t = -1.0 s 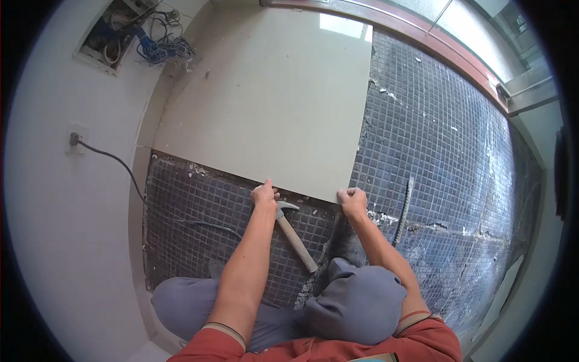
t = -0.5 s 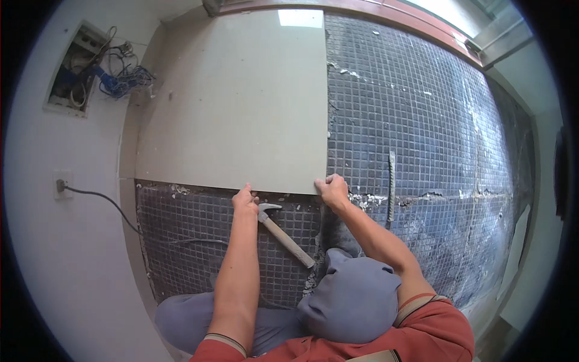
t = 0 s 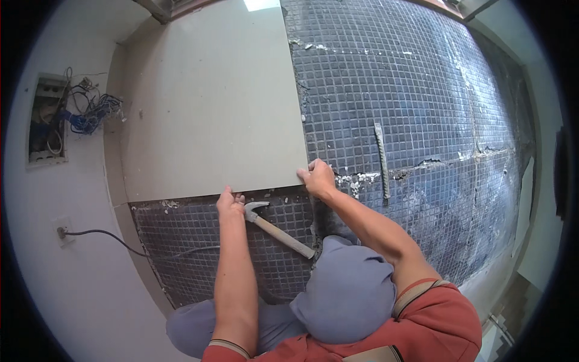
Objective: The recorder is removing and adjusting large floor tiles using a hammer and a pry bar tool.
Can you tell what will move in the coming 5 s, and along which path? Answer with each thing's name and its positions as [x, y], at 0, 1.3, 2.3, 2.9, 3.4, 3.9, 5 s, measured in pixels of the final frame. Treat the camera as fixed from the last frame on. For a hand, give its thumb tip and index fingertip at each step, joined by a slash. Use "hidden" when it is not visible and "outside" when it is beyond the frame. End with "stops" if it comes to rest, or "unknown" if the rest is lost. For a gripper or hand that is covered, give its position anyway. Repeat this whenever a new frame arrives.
large beige floor tile: [214, 104] [215, 103] [206, 108] [205, 123] [204, 115] [206, 112] [201, 120]
left hand: [228, 185]/[231, 183] [228, 189]/[229, 187] [236, 179]/[233, 177] [234, 176]/[236, 176] [236, 182]/[238, 182] [235, 178]/[236, 180] [240, 178]/[241, 184]
right hand: [301, 172]/[311, 171] [301, 175]/[309, 175] [303, 169]/[311, 169] [302, 165]/[312, 167] [301, 165]/[313, 166] [303, 164]/[314, 167] [310, 158]/[318, 162]

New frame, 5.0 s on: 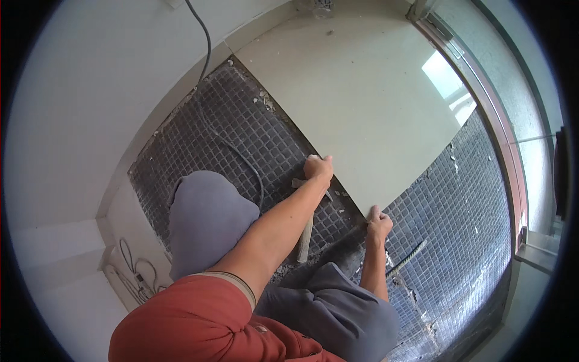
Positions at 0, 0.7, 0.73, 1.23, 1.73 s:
left hand: [330, 158]/[323, 161] [329, 159]/[320, 162] [328, 159]/[320, 163] [326, 159]/[322, 164] [314, 158]/[311, 159]
right hand: [376, 207]/[373, 215] [375, 208]/[373, 215] [374, 208]/[373, 215] [375, 210]/[373, 214] [388, 266]/[403, 264]

